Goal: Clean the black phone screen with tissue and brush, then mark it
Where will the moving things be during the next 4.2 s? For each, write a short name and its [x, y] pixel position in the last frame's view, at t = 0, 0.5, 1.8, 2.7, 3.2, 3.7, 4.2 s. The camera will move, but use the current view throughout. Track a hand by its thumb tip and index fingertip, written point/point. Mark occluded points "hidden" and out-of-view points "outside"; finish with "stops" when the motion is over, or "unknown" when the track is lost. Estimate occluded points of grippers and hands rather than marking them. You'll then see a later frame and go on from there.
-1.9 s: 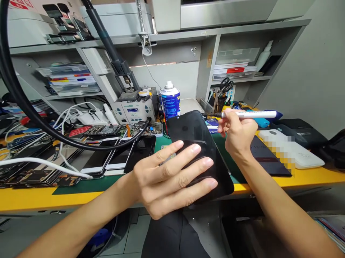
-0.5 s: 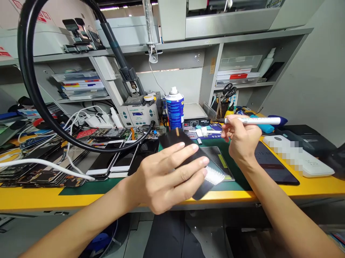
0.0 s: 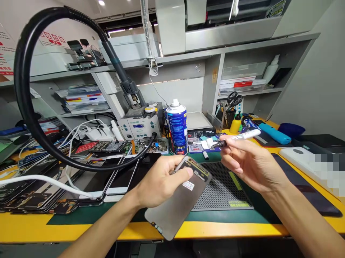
black phone screen: [178, 197] [181, 194] [189, 193] [187, 194] stops
white marker pen: [238, 138] [217, 145] [259, 134] [260, 136] [253, 139] [221, 141] [210, 153]
small white marker cap: [205, 155] [205, 155] [205, 155] [206, 143] [211, 152] [202, 142] [196, 158]
left hand: [194, 169]/[192, 180] [191, 171]/[199, 179] [198, 161]/[193, 160] [210, 146]/[211, 145] [217, 153]/[214, 157] [207, 146]/[203, 146] [197, 164]/[192, 161]
right hand: [227, 138]/[221, 140] [211, 149]/[207, 153] [238, 132]/[236, 136] [234, 137]/[233, 141] [230, 142]/[225, 146] [232, 128]/[219, 137] [220, 142]/[222, 142]

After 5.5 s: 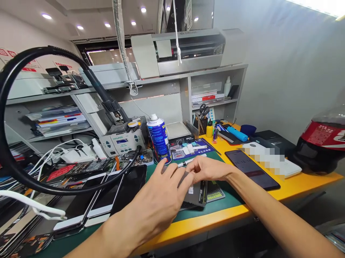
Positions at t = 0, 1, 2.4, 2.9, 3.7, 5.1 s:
black phone screen: [191, 192] [107, 149] [126, 162] [134, 164] [137, 166] [136, 167]
white marker pen: [188, 163] hidden hidden [177, 146] stops
small white tissue: [188, 150] [188, 150] [188, 150] [187, 148] [190, 138] [193, 140]
left hand: [176, 193]/[192, 174] [119, 137]/[129, 135] [136, 149]/[147, 150] [137, 149]/[151, 154] [139, 151]/[154, 155] [140, 152]/[154, 158]

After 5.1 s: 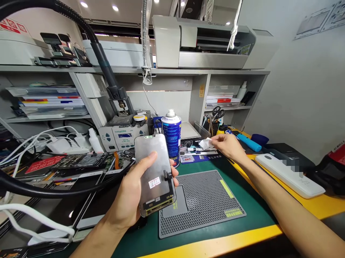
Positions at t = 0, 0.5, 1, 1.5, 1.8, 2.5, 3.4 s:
black phone screen: [155, 174] [155, 175] [162, 177] [158, 174] [153, 172] [149, 170] [162, 178]
small white tissue: [206, 144] [198, 153] [199, 153] [197, 154] stops
left hand: [158, 154]/[173, 163] [158, 155]/[173, 163] [157, 154]/[181, 169] [140, 151]/[176, 167] [136, 149]/[170, 161] [130, 147]/[168, 161] [145, 153]/[183, 168]
right hand: [211, 143]/[209, 145] [197, 150]/[200, 151] [199, 151]/[200, 154] [198, 152]/[199, 154] [194, 151]/[199, 159] [185, 204]/[170, 207] [195, 194]/[179, 198]

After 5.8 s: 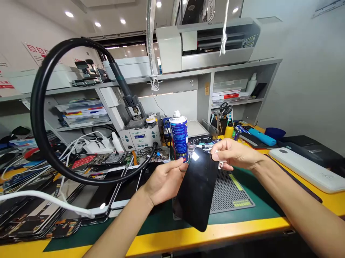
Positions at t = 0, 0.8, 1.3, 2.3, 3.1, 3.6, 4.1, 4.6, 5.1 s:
black phone screen: [197, 188] [186, 177] [184, 177] [185, 168] [184, 168] [185, 167] [188, 171] [188, 171] [184, 176]
small white tissue: [220, 163] [206, 149] [200, 152] [194, 155] [192, 162] [195, 152] [193, 154] [184, 167] [177, 166]
left hand: [183, 159]/[202, 167] [177, 155]/[202, 168] [175, 154]/[201, 166] [175, 153]/[196, 161] [173, 152]/[196, 159] [174, 153]/[198, 159] [179, 154]/[201, 164] [180, 155]/[199, 164] [178, 154]/[191, 164]
right hand: [212, 159]/[216, 162] [201, 149]/[200, 153] [202, 157]/[198, 155] [198, 159]/[194, 160] [196, 165]/[192, 165] [197, 156]/[195, 155] [196, 159]/[195, 163] [191, 169]/[188, 171] [179, 168]/[180, 172]

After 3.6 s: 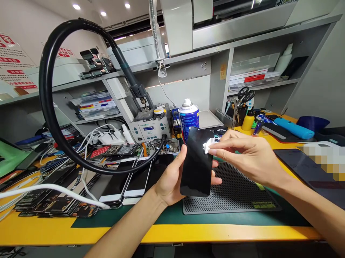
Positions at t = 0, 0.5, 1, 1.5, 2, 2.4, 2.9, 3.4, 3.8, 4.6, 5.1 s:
black phone screen: [197, 162] [201, 166] [200, 166] [195, 171] [196, 169] [198, 170] [200, 170] [202, 175] [198, 172] [197, 171] [196, 168]
small white tissue: [209, 145] [207, 147] [196, 162] [188, 161] [195, 140] [197, 138] [212, 141] [214, 142] [217, 142] [219, 143] [218, 140]
left hand: [184, 146]/[212, 154] [190, 148]/[216, 159] [192, 149]/[214, 159] [188, 147]/[204, 159] [185, 147]/[210, 163] [191, 149]/[213, 165] [191, 151]/[219, 166] [191, 154]/[221, 172] [186, 149]/[219, 168] [182, 148]/[215, 162] [181, 148]/[215, 159]
right hand: [212, 150]/[209, 149] [211, 154]/[209, 157] [204, 165]/[200, 167] [191, 164]/[191, 168] [194, 145]/[194, 151] [197, 141]/[197, 146] [212, 132]/[211, 140] [212, 134]/[212, 142] [217, 134]/[217, 142] [218, 134]/[222, 142] [219, 131]/[214, 134]

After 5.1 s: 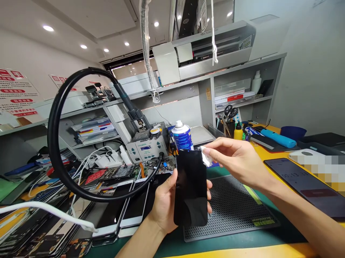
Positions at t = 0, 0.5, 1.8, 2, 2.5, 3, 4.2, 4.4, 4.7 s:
black phone screen: [191, 187] [190, 185] [194, 188] [190, 182] [187, 179] [185, 176] stops
small white tissue: [206, 158] [203, 151] [189, 156] [185, 184] [183, 176] [181, 197] [189, 169] [188, 185] [190, 184]
left hand: [176, 168]/[207, 176] [176, 166]/[204, 172] [185, 168]/[205, 178] [182, 166]/[201, 177] [180, 164]/[191, 174] [178, 163]/[191, 171] [178, 165]/[184, 160] [178, 165]/[184, 160] [181, 166]/[189, 163]
right hand: [206, 150]/[203, 152] [206, 151]/[206, 151] [192, 163]/[188, 161] [188, 186]/[187, 188] [188, 187]/[183, 187] [191, 198]/[185, 202] [197, 178]/[192, 178] [197, 190]/[193, 192] [196, 186]/[195, 187]

